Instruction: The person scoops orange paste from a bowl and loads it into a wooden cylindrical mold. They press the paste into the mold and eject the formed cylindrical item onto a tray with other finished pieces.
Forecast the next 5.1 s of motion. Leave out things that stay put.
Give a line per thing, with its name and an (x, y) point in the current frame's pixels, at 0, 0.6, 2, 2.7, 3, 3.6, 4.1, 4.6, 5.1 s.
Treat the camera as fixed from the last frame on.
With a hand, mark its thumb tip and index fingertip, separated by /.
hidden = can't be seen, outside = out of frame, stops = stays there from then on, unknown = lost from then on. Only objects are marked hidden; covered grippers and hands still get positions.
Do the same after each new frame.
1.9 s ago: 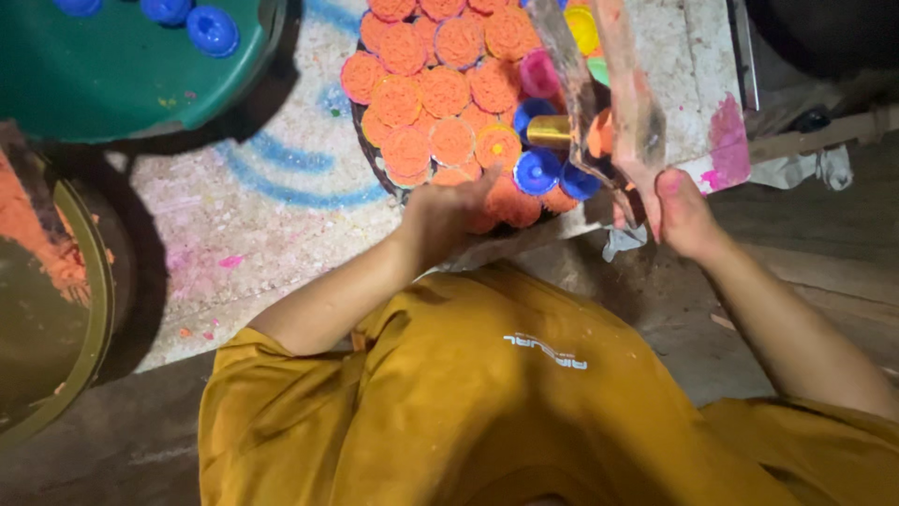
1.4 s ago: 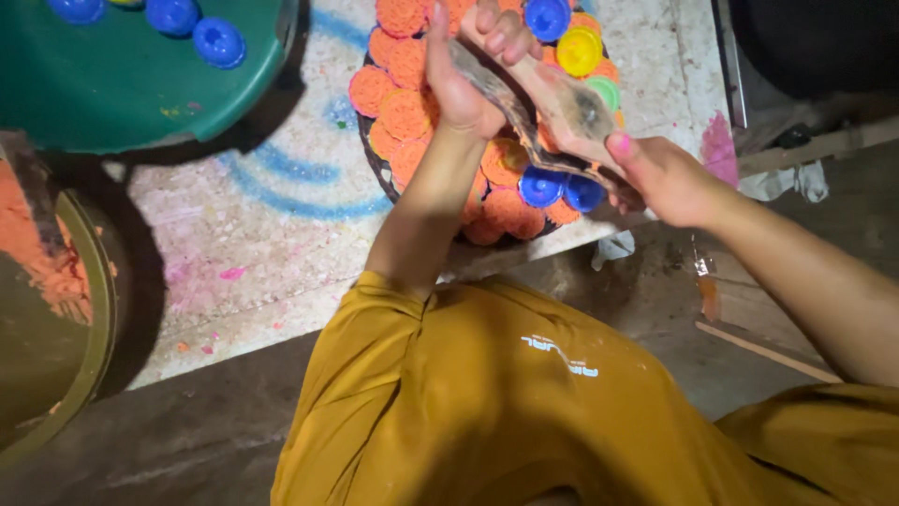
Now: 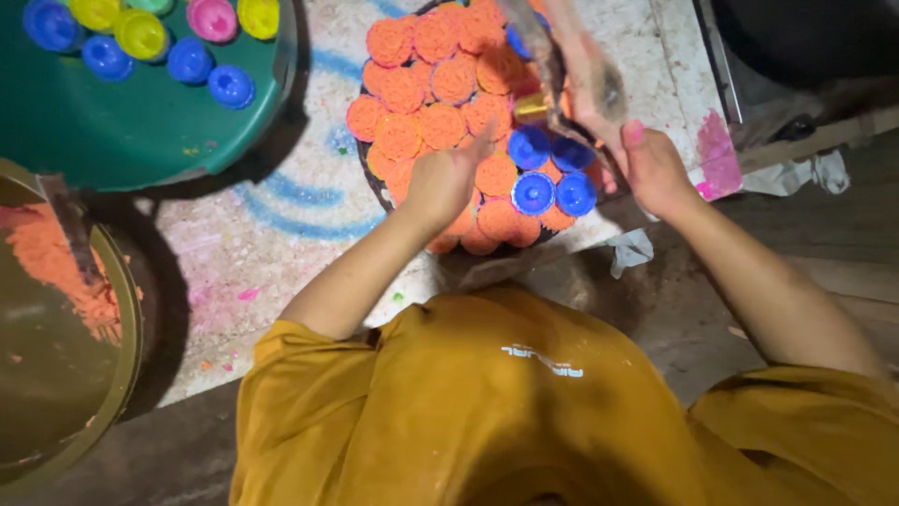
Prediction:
wooden press mold with brass cylinder: (553, 107) (552, 129) (561, 87) (648, 157) (655, 164) (645, 167) (485, 294) outside outside
wooden press plunger: (597, 87) (584, 99) (595, 75) (688, 153) (695, 162) (681, 161) (533, 282) outside (59, 477)
left hand: (474, 164)/(485, 119) (472, 3)/(492, 30) (510, 96)/(518, 82) (489, 167)/(501, 143) (484, 169)/(495, 148) (488, 160)/(506, 135) (516, 312)/(541, 276) outside/(310, 483) outside
right hand: (633, 120)/(603, 170) (618, 112)/(625, 177) (629, 102)/(619, 142) (694, 218)/(638, 217) (700, 226)/(641, 229) (685, 231)/(635, 229) (571, 326)/(579, 278) outside/(364, 464) (10, 426)/outside

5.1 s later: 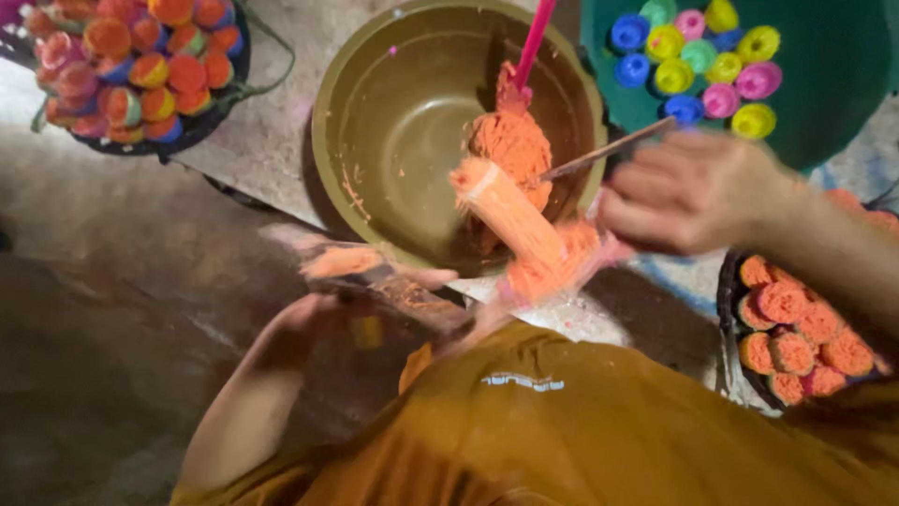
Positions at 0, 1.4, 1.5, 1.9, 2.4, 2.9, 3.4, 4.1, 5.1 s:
wooden press mold with brass cylinder: (386, 288) (340, 207) (340, 202) (343, 198) (337, 175) (415, 233) (392, 221) (351, 138) (413, 212)
wooden press plunger: (548, 264) (342, 106) (340, 104) (345, 98) (342, 84) (470, 155) (446, 132) (342, 49) (478, 129)
wooden spatula stick: (601, 152) (511, 193) (492, 185) (503, 186) (533, 189) (538, 201) (535, 197) (440, 213) (575, 176)
left hand: (437, 306)/(454, 294) (362, 167)/(323, 135) (369, 165)/(325, 129) (374, 168)/(333, 130) (369, 172)/(330, 132) (441, 218)/(452, 192) (435, 215)/(419, 174) (373, 137)/(334, 105) (431, 187)/(433, 164)
right hand: (592, 224)/(617, 198) (507, 206)/(495, 197) (482, 202)/(469, 193) (508, 203)/(496, 193) (542, 194)/(526, 193) (468, 228)/(466, 209) (461, 216)/(460, 201) (480, 227)/(457, 196) (501, 220)/(492, 203)

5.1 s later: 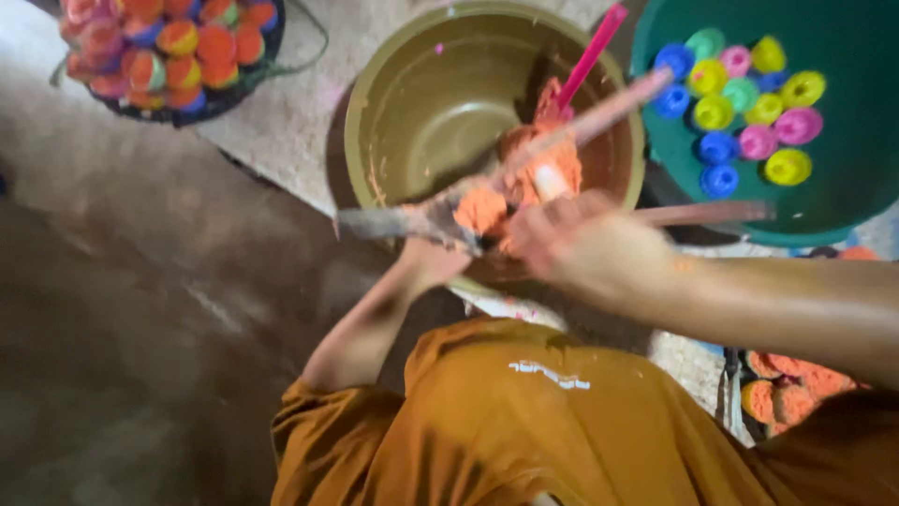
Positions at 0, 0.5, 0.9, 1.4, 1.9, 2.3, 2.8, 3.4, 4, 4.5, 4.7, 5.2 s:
wooden press mold with brass cylinder: (457, 221) (468, 219) (451, 203) (380, 162) (426, 148) (397, 100) (587, 271) (651, 313) (430, 235) (369, 250) (415, 241) (714, 369)
wooden press plunger: (537, 149) (555, 151) (520, 126) (401, 74) (436, 27) (419, 14) (735, 216) (792, 312) (475, 133) (394, 157) (462, 155) outside
wooden spatula stick: (646, 216) (625, 228) (666, 187) (630, 167) (535, 175) (511, 214) (543, 179) (578, 141) stops
left hand: (479, 199)/(485, 177) (501, 199)/(513, 170) (474, 199)/(468, 145) (412, 180)/(385, 131) (454, 149)/(421, 83) (435, 104)/(390, 60) (575, 300)/(590, 298) (648, 362)/(658, 345) (474, 261)/(474, 235) (407, 265)/(405, 244) (453, 268)/(460, 254) (746, 395)/(761, 371)
right hand: (555, 247)/(549, 228) (542, 238)/(543, 223) (602, 219)/(594, 197) (594, 180)/(567, 128) (550, 212)/(544, 208) (542, 227)/(536, 215) (841, 221)/(801, 112) (884, 445)/outside (632, 277)/(616, 235) (596, 198)/(579, 163) (660, 203)/(631, 161) outside

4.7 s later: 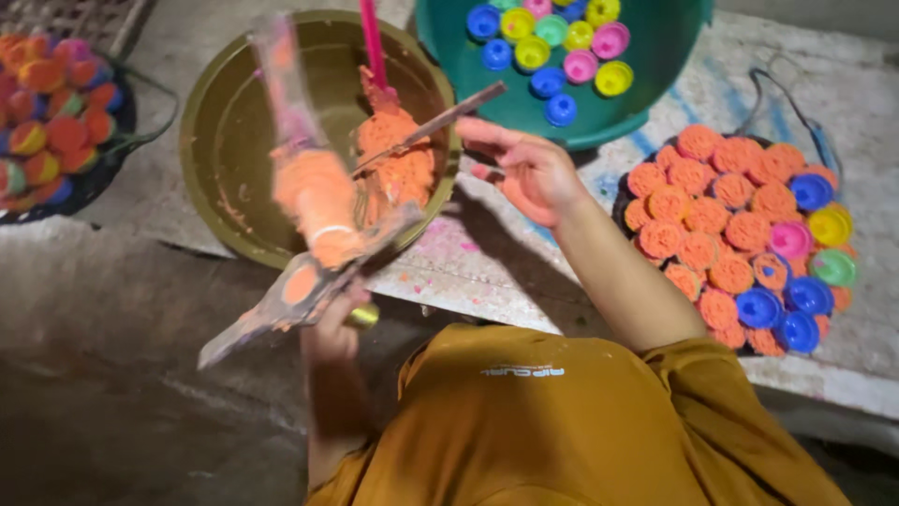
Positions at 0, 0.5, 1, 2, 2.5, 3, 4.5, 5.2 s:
wooden press mold with brass cylinder: (302, 285) (611, 299) (758, 277) (771, 286) (771, 285) (775, 285) (747, 292) (754, 285)
wooden press plunger: (312, 183) (831, 315) (895, 301) (828, 290) (835, 290) (847, 287) (796, 305) (801, 294)
left hand: (352, 295)/(355, 278) (643, 313)/(655, 281) (821, 324)/(817, 337) (758, 178)/(784, 181) (763, 170)/(790, 187) unknown
right hand: (510, 158)/(473, 125) (849, 366)/(824, 241) (869, 358)/(865, 273) (863, 337)/(797, 377) (863, 338)/(797, 380) (885, 336)/(808, 357) (826, 343)/(798, 383) (826, 326)/(808, 364)

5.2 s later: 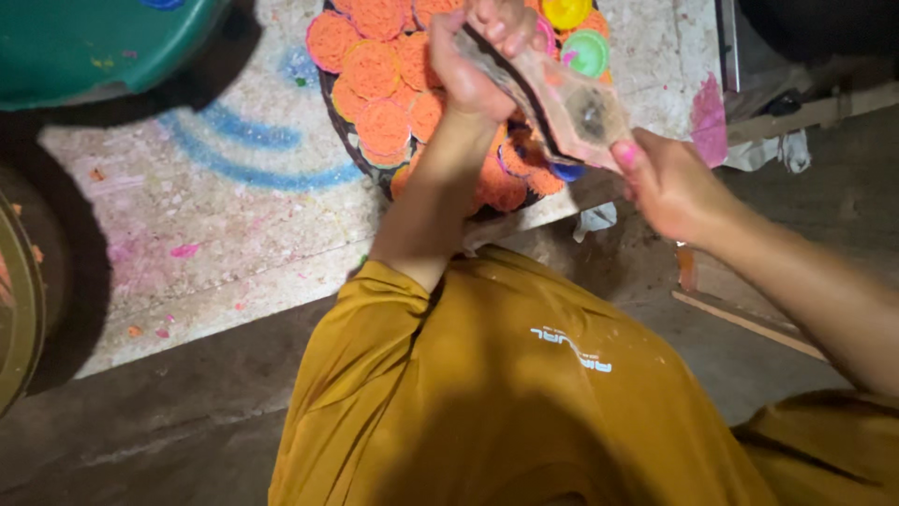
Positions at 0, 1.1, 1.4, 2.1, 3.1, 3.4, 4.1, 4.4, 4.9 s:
wooden press mold with brass cylinder: (537, 129) (561, 110) (601, 94) (604, 153) (615, 146) (618, 150) (674, 184) (687, 189) (682, 185)
wooden press plunger: (584, 115) (610, 103) (655, 79) (644, 128) (653, 127) (660, 143) (719, 170) (732, 184) (728, 182)
left hand: (458, 14)/(480, 32) (500, 73)/(522, 78) (492, 158)/(519, 103) outside/(565, 39) (581, 12)/(590, 38) (566, 96)/(571, 112) (531, 188)/(564, 160) (523, 191)/(553, 162) (540, 168)/(573, 146)
right hand: (619, 146)/(622, 179) (653, 146)/(624, 170) (690, 138)/(642, 157) (680, 154)/(663, 207) (688, 158)/(676, 184) (696, 177)/(675, 203) (690, 231)/(650, 239) (698, 236)/(657, 236) (687, 224)/(657, 231)

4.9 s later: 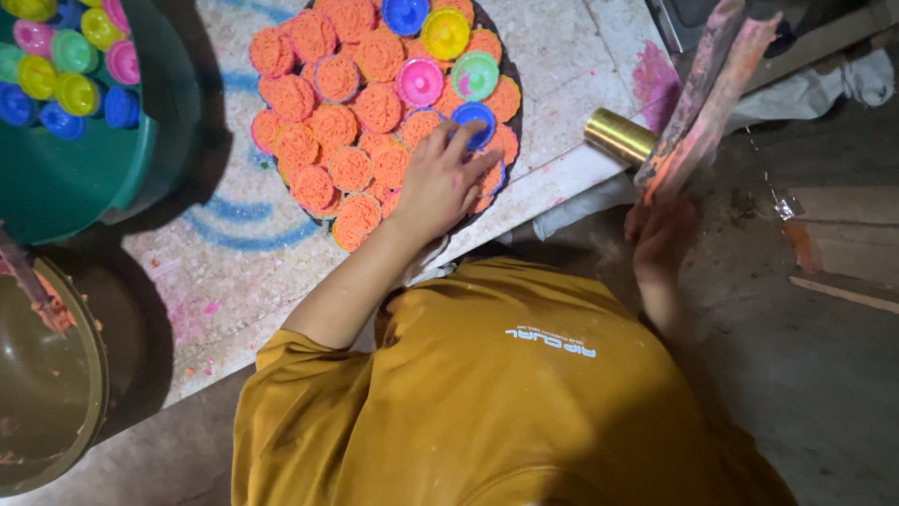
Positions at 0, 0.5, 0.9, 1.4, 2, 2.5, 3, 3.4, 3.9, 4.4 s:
wooden press mold with brass cylinder: (653, 152) (657, 147) (597, 170) (277, 494) outside outside outside outside outside outside
wooden press plunger: (705, 134) (708, 127) (639, 140) (319, 492) outside outside outside outside outside outside
wooden spatula stick: (25, 274) (25, 274) (25, 274) (25, 274) (25, 274) outside (83, 231) (109, 270) (51, 267) (35, 308)
left hand: (473, 183)/(495, 154) (460, 188)/(482, 144) (442, 212)/(449, 160) (332, 458)/(350, 431) outside (34, 503)/(2, 505) (11, 495)/outside outside outside outside
right hand: (667, 193)/(646, 207) (674, 194)/(648, 206) (609, 215)/(604, 209) (348, 441)/(303, 391) outside outside outside/(5, 337) (36, 372)/(53, 359) outside outside

